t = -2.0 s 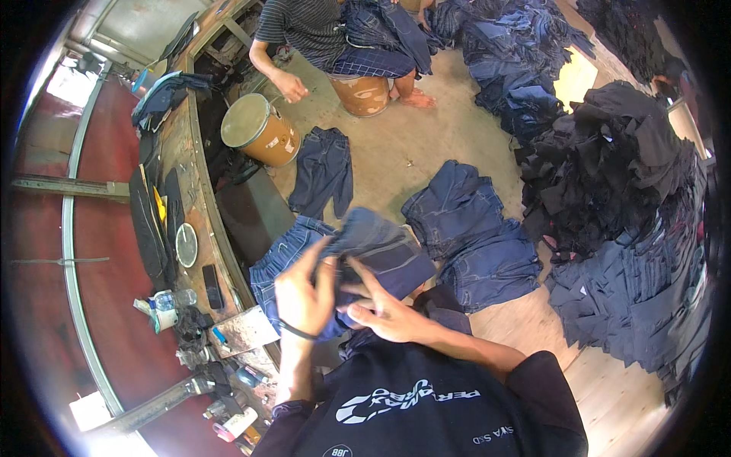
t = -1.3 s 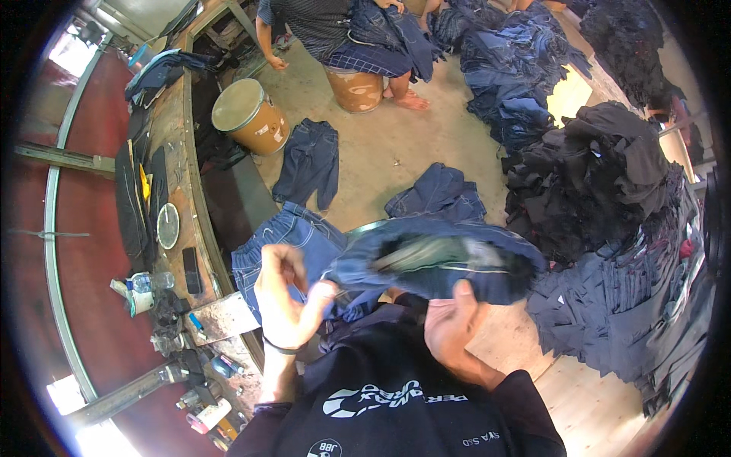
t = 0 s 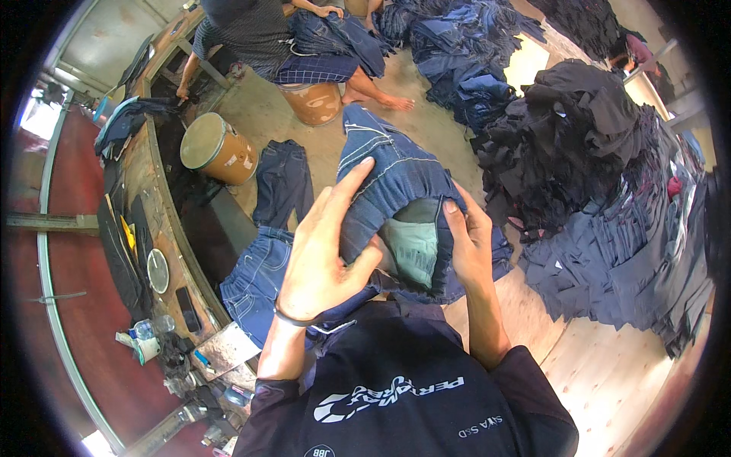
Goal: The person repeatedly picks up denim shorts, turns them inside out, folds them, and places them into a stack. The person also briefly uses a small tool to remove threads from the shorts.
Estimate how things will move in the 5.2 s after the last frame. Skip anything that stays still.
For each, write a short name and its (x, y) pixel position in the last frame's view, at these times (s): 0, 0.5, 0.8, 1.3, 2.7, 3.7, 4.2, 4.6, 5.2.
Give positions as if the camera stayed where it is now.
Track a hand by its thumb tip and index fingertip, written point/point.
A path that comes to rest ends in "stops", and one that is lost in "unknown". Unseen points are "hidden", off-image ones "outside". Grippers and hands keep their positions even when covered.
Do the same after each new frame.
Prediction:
blue denim shorts: (396, 200) (405, 194) (402, 187) (438, 202) hidden hidden (420, 202) hidden hidden
blue denim shorts: (260, 280) (260, 280) (260, 280) (260, 280) (371, 201) (438, 224) (492, 203) (430, 194) (430, 194)
blue denim shorts: hidden hidden hidden hidden (287, 277) (287, 277) (287, 277) (287, 277) (316, 261)
left hand: (368, 242)/(365, 162) (382, 254)/(388, 169) (391, 244)/(385, 169) (326, 225)/(307, 203) (405, 246)/(403, 216) (372, 222)/(372, 190) (280, 251)/(266, 238) (266, 287)/(246, 280) (263, 268)/(242, 264)
right hand: (446, 202)/(441, 177) (461, 197)/(457, 165) (451, 197)/(445, 168) (473, 172)/(470, 161) (373, 262)/(379, 211) (452, 231)/(445, 209) (504, 204)/(500, 182) (389, 228)/(393, 220) (410, 232)/(411, 230)

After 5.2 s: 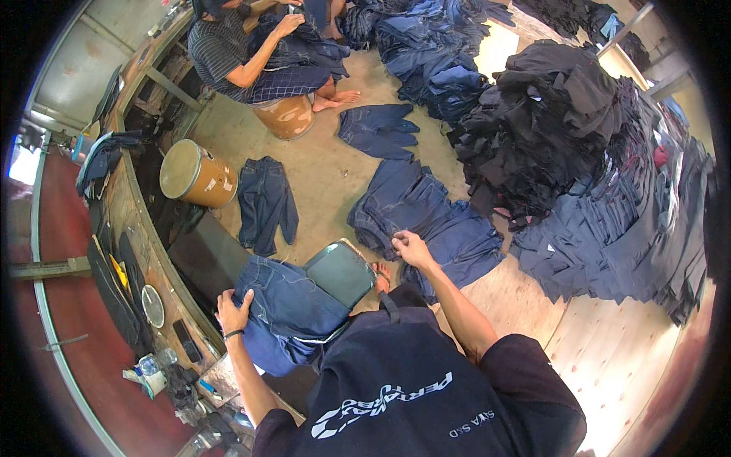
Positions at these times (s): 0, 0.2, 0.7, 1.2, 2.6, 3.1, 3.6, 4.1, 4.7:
blue denim shorts: (286, 302) (287, 299) (317, 257) (420, 229) (425, 191) (418, 195) (479, 246) (453, 253) (453, 253)
left hand: (252, 293)/(232, 291) (240, 286)/(226, 286) (364, 302)/(361, 280) (418, 256)/(365, 159) (401, 262)/(386, 191) (397, 248)/(373, 191) (261, 295)/(243, 288) (259, 301)/(246, 294) (236, 277)/(231, 288)
right hand: (393, 239)/(394, 236) (391, 249)/(394, 246) (345, 262)/(351, 235) (435, 218)/(429, 209) (472, 195)/(458, 161) (451, 187)/(444, 183) (496, 227)/(497, 217) (402, 289)/(409, 281) (424, 240)/(426, 232)

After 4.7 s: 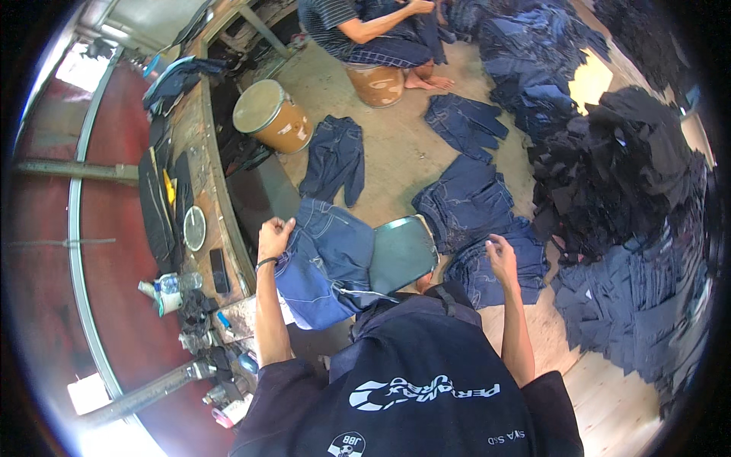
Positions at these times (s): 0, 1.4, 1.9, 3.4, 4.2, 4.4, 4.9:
blue denim shorts: (326, 251) (495, 212) (479, 195) (481, 196) (462, 199) stops
left hand: (294, 222)/(284, 232) (453, 271)/(467, 189) (447, 264)/(435, 183) (361, 234)/(355, 233) (365, 230)/(355, 239) (364, 224)/(356, 235) (348, 246)/(346, 259)
right hand: (487, 242)/(490, 236) (556, 218)/(548, 198) (544, 210)/(538, 189) (433, 233)/(439, 207) (472, 280)/(478, 279) (485, 278)/(487, 278) (539, 224)/(540, 226)

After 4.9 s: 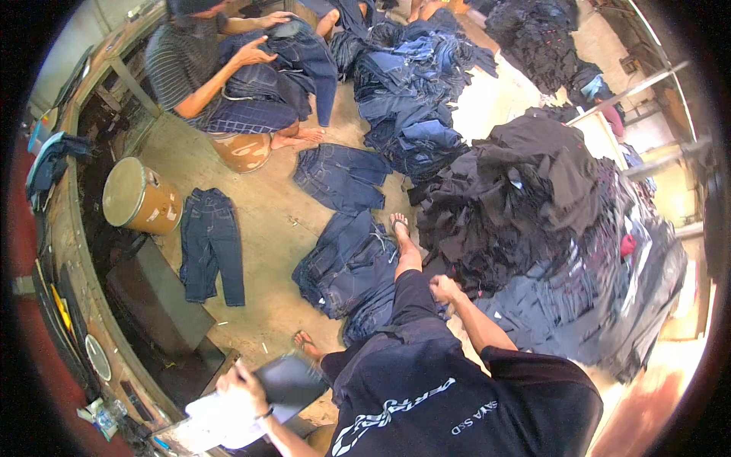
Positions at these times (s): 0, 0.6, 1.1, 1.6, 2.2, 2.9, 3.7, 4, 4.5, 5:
bundle of denim shorts: (429, 149) (429, 149) (426, 150) (424, 151) (409, 223) (410, 394) (240, 448) (237, 410) (220, 444) (230, 415)
left hand: (238, 367)/(242, 378) (362, 251)/(350, 255) (353, 249)/(340, 252) (290, 346)/(266, 358) (291, 377)/(265, 383) (368, 384)/(377, 359) (171, 417)/(180, 393) (182, 397)/(185, 384) (183, 402)/(189, 390) (182, 402)/(191, 393)
right hand: (430, 287)/(431, 287) (414, 172)/(419, 161) (416, 167)/(421, 161) (432, 168)/(433, 160) (468, 200)/(466, 195) (475, 417)/(483, 407) (174, 444)/(199, 432) (191, 442)/(181, 423) (224, 441)/(233, 422) (237, 449)/(239, 441)

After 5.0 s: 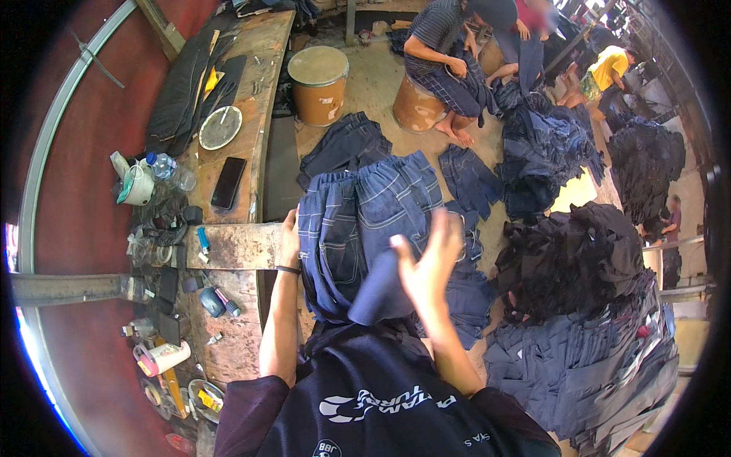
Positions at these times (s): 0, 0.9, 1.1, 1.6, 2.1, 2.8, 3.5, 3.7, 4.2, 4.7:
bundle of denim shorts: (368, 234) (377, 233) (368, 233) (375, 243) (482, 341) (442, 300) (346, 240) (345, 242) (316, 238) (316, 252)
left hand: (298, 208)/(308, 212) (347, 217)/(311, 174) (328, 213)/(283, 187) (315, 247)/(299, 238) (472, 297)/(474, 269) (446, 223)/(432, 216) (315, 117)/(331, 146) (324, 182)/(314, 148) (226, 266)/(218, 267) (214, 310)/(204, 306)
right hand: (401, 237)/(436, 216) (310, 313)/(320, 266) (403, 239)/(423, 220) (456, 205)/(432, 220) (543, 409)/(524, 389) (460, 387)/(500, 378) (369, 212)/(390, 214) (375, 200)/(388, 208) (339, 249)/(349, 222) (346, 243)/(354, 224)

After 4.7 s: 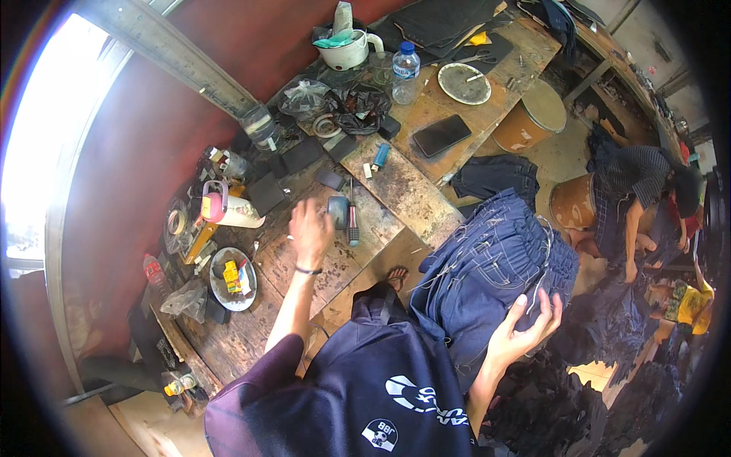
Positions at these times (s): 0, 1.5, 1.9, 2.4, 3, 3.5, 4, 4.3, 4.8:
bundle of denim shorts: (497, 280) (499, 284) (496, 285) (500, 289) (503, 289) (508, 293) (501, 280) stops
small thread snips: (291, 238) (514, 330) (508, 333) (493, 316) (503, 314) (525, 351) (468, 292) (318, 243) (301, 254)
left hand: (325, 216)/(318, 204) (504, 295)/(515, 296) (499, 294)/(509, 291) (504, 297)/(511, 287) (508, 297)/(509, 290) (539, 257)/(543, 255) (445, 313)/(449, 303) (322, 252)/(316, 245) (451, 266)/(447, 214)
right hand: (526, 298)/(543, 292) (496, 320)/(488, 313) (492, 319)/(481, 315) (475, 297)/(464, 298) (482, 294)/(470, 291) (497, 334)/(493, 327) (455, 297)/(454, 271) (436, 290)/(458, 260) (515, 306)/(527, 304)

